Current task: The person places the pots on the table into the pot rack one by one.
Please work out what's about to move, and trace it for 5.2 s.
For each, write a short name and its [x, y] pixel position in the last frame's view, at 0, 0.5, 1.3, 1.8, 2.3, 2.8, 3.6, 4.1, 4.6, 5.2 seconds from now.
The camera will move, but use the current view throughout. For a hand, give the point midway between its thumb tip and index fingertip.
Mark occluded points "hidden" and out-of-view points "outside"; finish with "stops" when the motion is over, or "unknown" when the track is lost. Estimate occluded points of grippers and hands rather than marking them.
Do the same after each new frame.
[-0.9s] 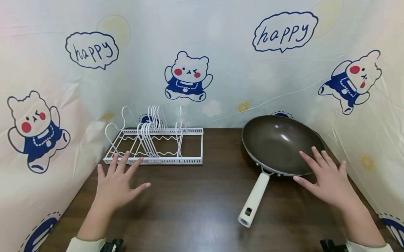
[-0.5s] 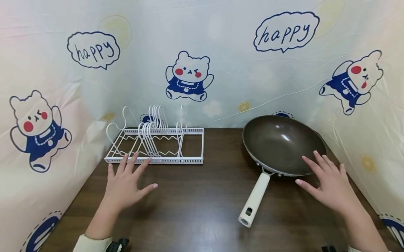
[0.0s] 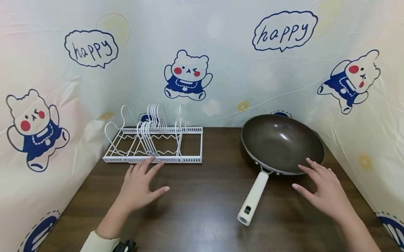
wok with white handle: [282, 145] [282, 145] [282, 145] [282, 145] [282, 144] [281, 145] [276, 144] [268, 136] [259, 128] [245, 122]
left hand: [160, 175] [177, 177] [203, 181] [229, 192] [250, 209] [249, 216] [250, 225] [244, 228] [239, 224] [233, 219]
right hand: [291, 178] [287, 182] [275, 183] [264, 182] [255, 183] [250, 183] [251, 195] [243, 196] [236, 191] [228, 189]

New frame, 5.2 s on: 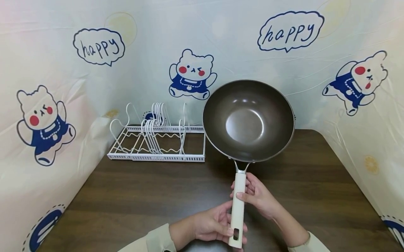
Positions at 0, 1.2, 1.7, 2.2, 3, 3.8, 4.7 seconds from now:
wok with white handle: [249, 122] [218, 105] [207, 97] [192, 88] [165, 72] [150, 71] [157, 100]
left hand: [235, 218] [216, 205] [212, 199] [208, 194] [195, 182] [184, 178] [185, 196]
right hand: [231, 188] [209, 176] [203, 171] [196, 169] [182, 158] [171, 154] [171, 174]

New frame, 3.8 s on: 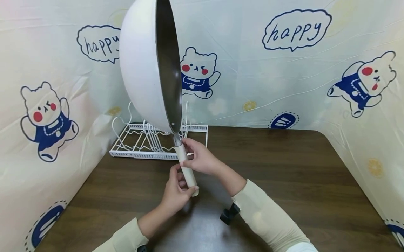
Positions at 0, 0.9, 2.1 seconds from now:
wok with white handle: [153, 69] [160, 99] [172, 115]
left hand: [185, 177] [186, 195] [185, 207]
right hand: [172, 153] [172, 173] [175, 184]

